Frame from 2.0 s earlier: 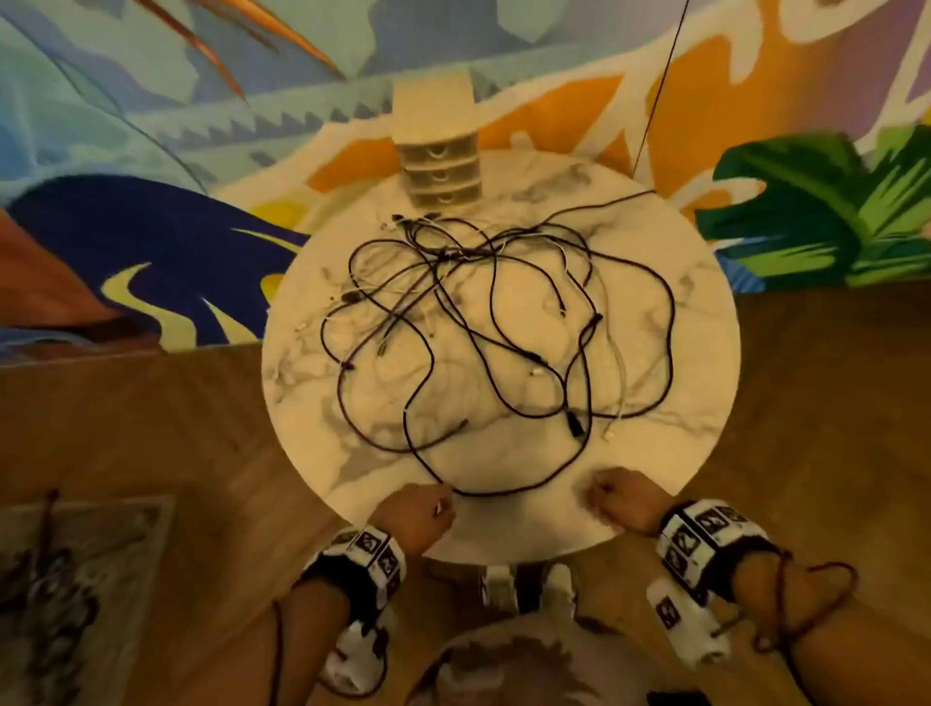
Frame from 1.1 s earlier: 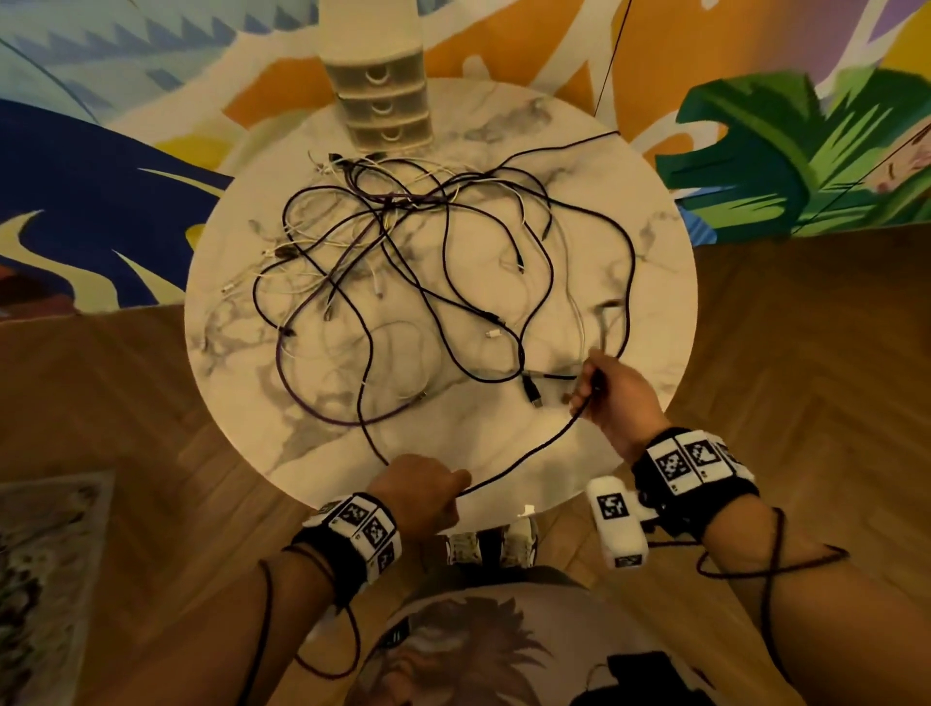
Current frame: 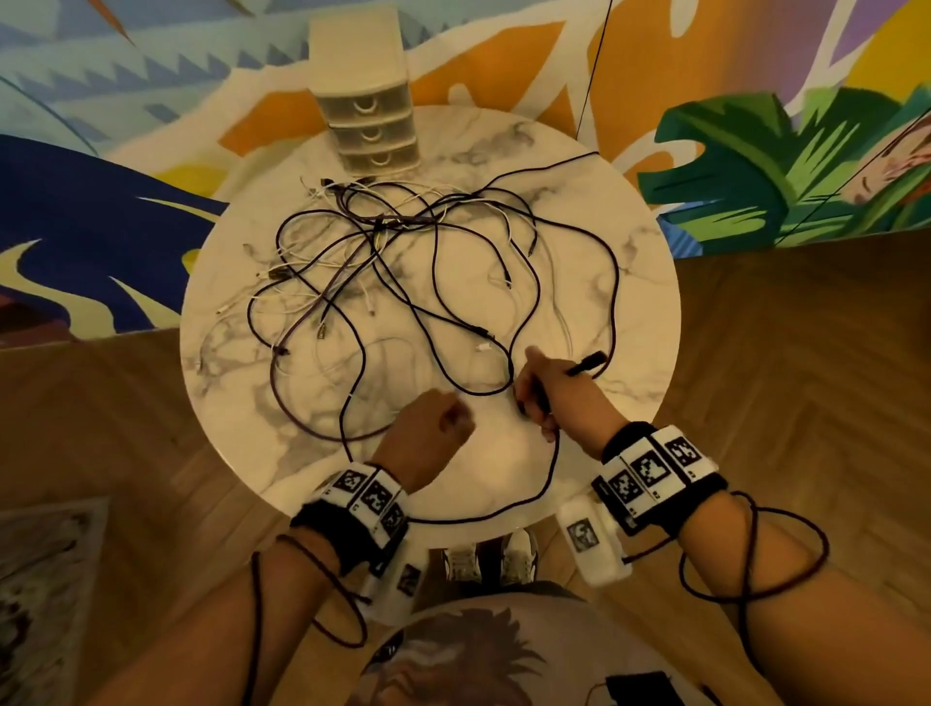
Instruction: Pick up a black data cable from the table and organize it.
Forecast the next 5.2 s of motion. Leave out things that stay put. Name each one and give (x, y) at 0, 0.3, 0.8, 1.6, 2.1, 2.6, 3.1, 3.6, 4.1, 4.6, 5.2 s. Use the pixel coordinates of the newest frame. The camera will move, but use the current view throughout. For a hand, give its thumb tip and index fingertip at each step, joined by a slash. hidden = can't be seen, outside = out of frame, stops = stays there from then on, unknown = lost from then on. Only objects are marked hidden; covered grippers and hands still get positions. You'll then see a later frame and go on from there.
black braided data cable: (346, 415) (371, 499) (440, 497) (460, 310) (430, 336) (432, 285) (498, 196) (436, 311) (446, 292) (482, 221) (535, 254)
left hand: (468, 415)/(465, 412) (357, 457)/(352, 471) (462, 439)/(450, 440) (357, 312)/(355, 288) (406, 343)/(402, 321) (347, 320)/(345, 315) (344, 310)/(339, 314) (363, 328)/(355, 324) (360, 321)/(354, 320) (354, 294)/(346, 299) (379, 312)/(375, 303)
right hand: (529, 343)/(520, 395) (560, 329)/(553, 370) (424, 383)/(431, 413) (583, 293)/(568, 319) (416, 308)/(408, 346) (471, 228)/(451, 284) (589, 101)/(535, 152) (412, 304)/(404, 323) (404, 268)/(387, 299) (541, 131)/(505, 169) (429, 260)/(404, 296)

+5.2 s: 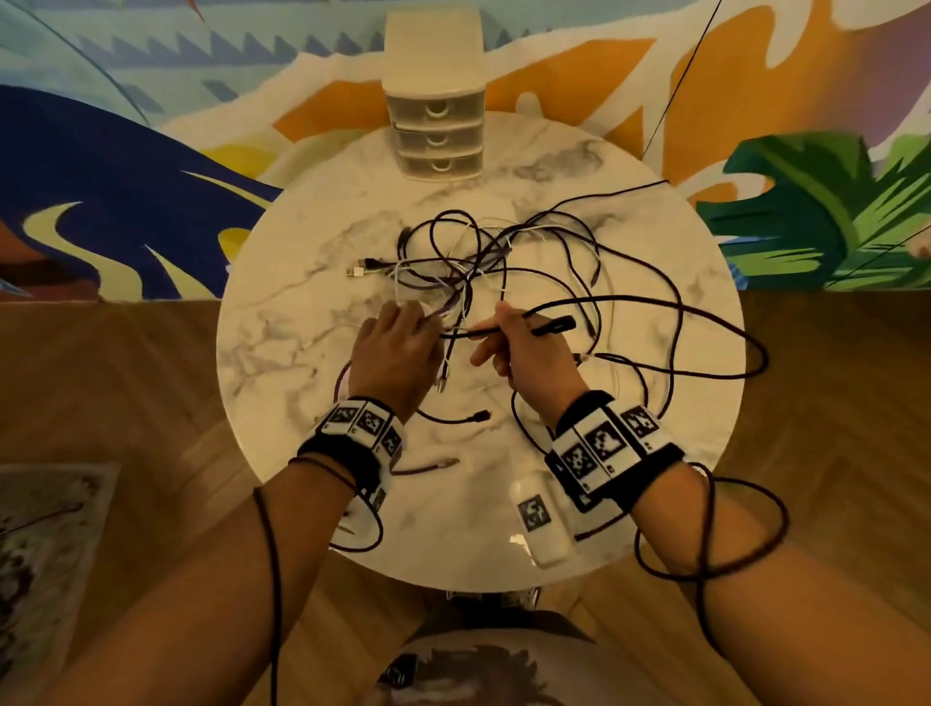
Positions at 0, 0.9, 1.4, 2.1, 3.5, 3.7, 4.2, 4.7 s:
black braided data cable: (611, 298) (663, 268) (697, 283) (652, 239) (622, 256) (634, 261) (598, 308) (631, 341)
left hand: (436, 340)/(430, 329) (481, 362)/(481, 353) (441, 318)/(440, 316) (441, 336)/(446, 325) (390, 343)/(386, 331) (407, 369)/(387, 337) (408, 342)/(404, 335) (438, 373)/(440, 329)
right hand: (505, 299)/(470, 332) (628, 253)/(579, 296) (672, 250)/(604, 261) (547, 264)/(503, 321) (594, 252)/(547, 301) (616, 249)/(565, 296) (664, 264)/(614, 314) (716, 270)/(666, 327)

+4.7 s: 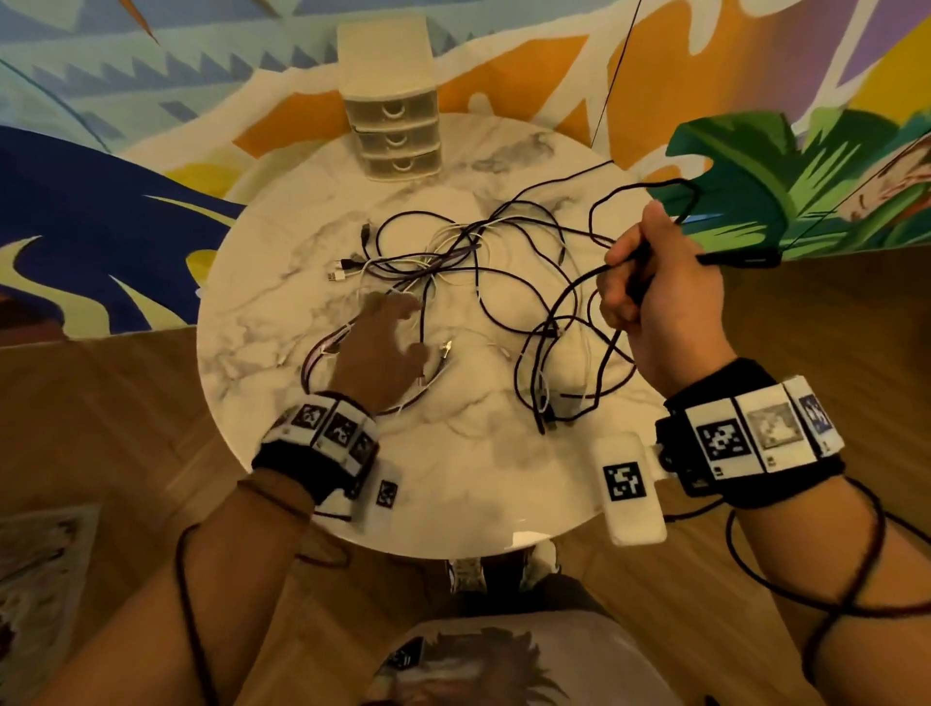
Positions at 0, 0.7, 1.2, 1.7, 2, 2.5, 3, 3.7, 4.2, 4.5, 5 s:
black braided data cable: (589, 277) (688, 459) (772, 281) (881, 359) (802, 462) outside outside outside outside outside outside
left hand: (421, 345)/(419, 304) (587, 376)/(560, 366) (750, 259)/(740, 279) (885, 299)/(860, 334) (835, 353)/(828, 347) outside outside outside outside outside outside
right hand: (654, 206)/(615, 255) (898, 264)/(815, 302) (830, 331)/(789, 380) (847, 383)/(813, 427) outside outside (876, 485)/(871, 502) outside (881, 453)/(866, 454) (873, 477)/(871, 502) (813, 497)/(821, 511)

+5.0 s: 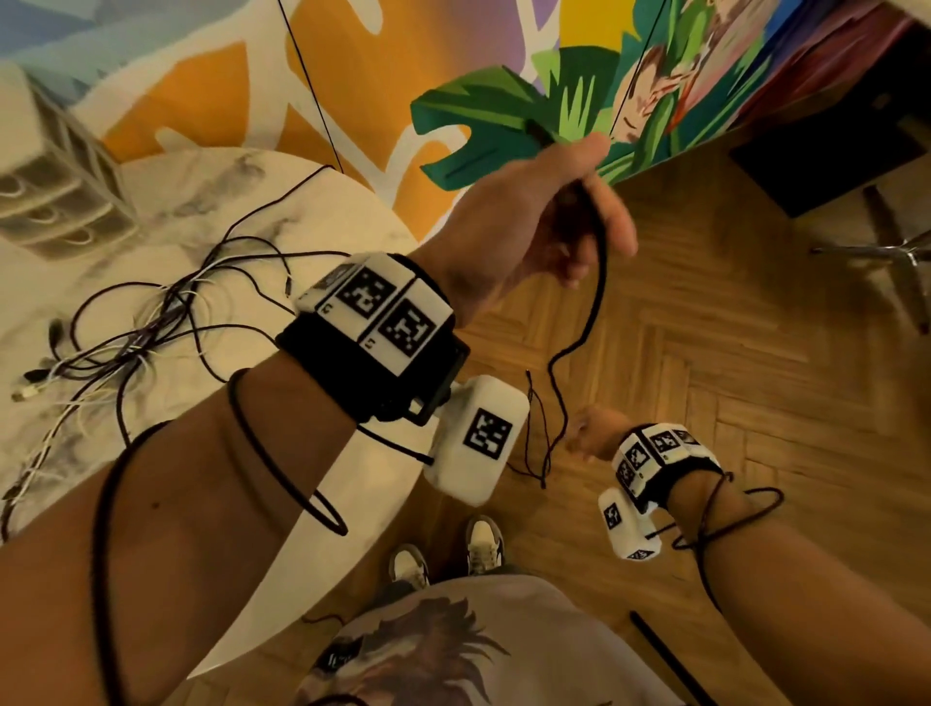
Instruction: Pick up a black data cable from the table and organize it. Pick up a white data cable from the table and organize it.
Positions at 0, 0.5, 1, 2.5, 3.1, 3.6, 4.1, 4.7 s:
black braided data cable: (567, 352) (532, 394) (513, 414) (424, 475) (386, 406) (372, 378) (393, 354) (357, 341)
white data cable: hidden hidden hidden (305, 339) (266, 333) (255, 338) (355, 364) (277, 338)
left hand: (602, 151)/(623, 249) (559, 330)/(550, 361) (496, 325)/(512, 318) (333, 451)/(319, 439) (321, 396)/(320, 386) (329, 387)/(329, 372) (348, 404)/(360, 375) (244, 338)/(257, 343)
right hand: (566, 445)/(573, 457) (540, 250)/(463, 303) (474, 326)/(467, 360) (362, 408)/(369, 455) (320, 411)/(302, 388) (314, 399)/(302, 417) (320, 298)/(320, 372) (286, 325)/(288, 396)

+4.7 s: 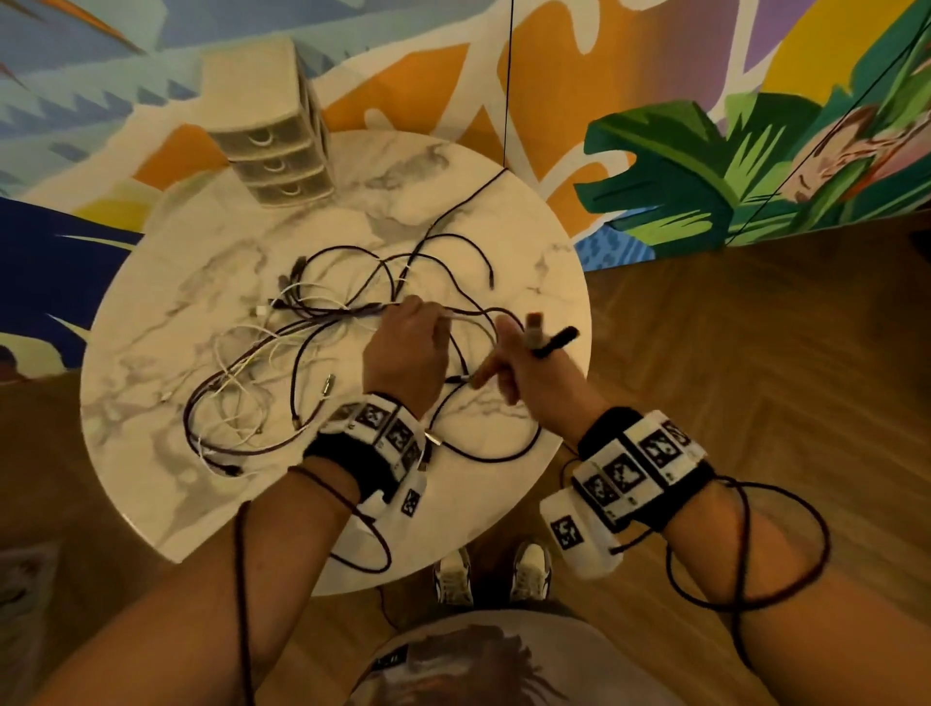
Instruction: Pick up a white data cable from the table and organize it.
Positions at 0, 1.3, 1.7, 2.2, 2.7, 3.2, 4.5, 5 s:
black braided data cable: (556, 344) (504, 339) (547, 345) (572, 315) (554, 417) (557, 419) (577, 432) (595, 453)
white data cable: (473, 320) (445, 363) (465, 273) (464, 337) (473, 371) (471, 335) (510, 298) (555, 382)
tangle of black and white cables: (327, 317) (327, 317) (341, 368) (330, 368) (350, 372) (333, 320) (340, 318) (364, 320)
left hand: (442, 312)/(441, 319) (426, 380)/(428, 373) (362, 410)/(353, 367) (446, 393)/(437, 351) (414, 469)/(405, 414) (389, 363)/(375, 353) (381, 349)/(379, 357) (557, 441)/(548, 392)
right hand: (497, 311)/(475, 376) (455, 327)/(433, 371) (557, 215)/(501, 244) (520, 289)/(477, 327) (542, 315)/(504, 360) (545, 308)/(504, 334) (610, 282)/(556, 298) (606, 332)/(578, 375)

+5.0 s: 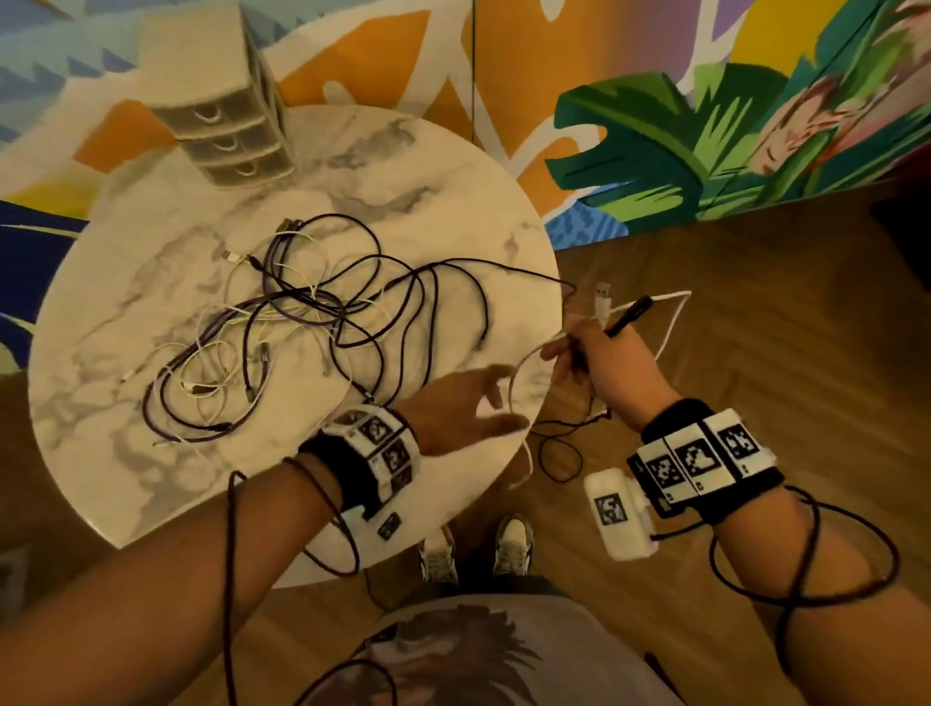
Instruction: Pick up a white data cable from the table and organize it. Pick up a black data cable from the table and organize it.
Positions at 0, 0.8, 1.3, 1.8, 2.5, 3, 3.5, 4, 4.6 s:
black braided data cable: (564, 432) (652, 453) (677, 482) (732, 424) (700, 474) (650, 477) (629, 480) (594, 463) (595, 441)
white data cable: (524, 364) (630, 455) (686, 400) (723, 407) (728, 465) (758, 337) (693, 380) (648, 410) (642, 393)
left hand: (527, 422)/(519, 373) (709, 360)/(737, 365) (836, 282)/(782, 307) (900, 279)/(847, 290) (864, 323)/(827, 362) (728, 408)/(720, 422) (717, 371)/(697, 369) (510, 388)/(491, 394) (497, 346)/(485, 348)
right hand: (573, 311)/(546, 356) (718, 298)/(656, 335) (653, 424)/(666, 448) (693, 458)/(676, 471) (682, 416)/(680, 371) (689, 320)/(630, 341) (634, 393)/(622, 369) (615, 393)/(612, 453) (615, 384)/(597, 438)

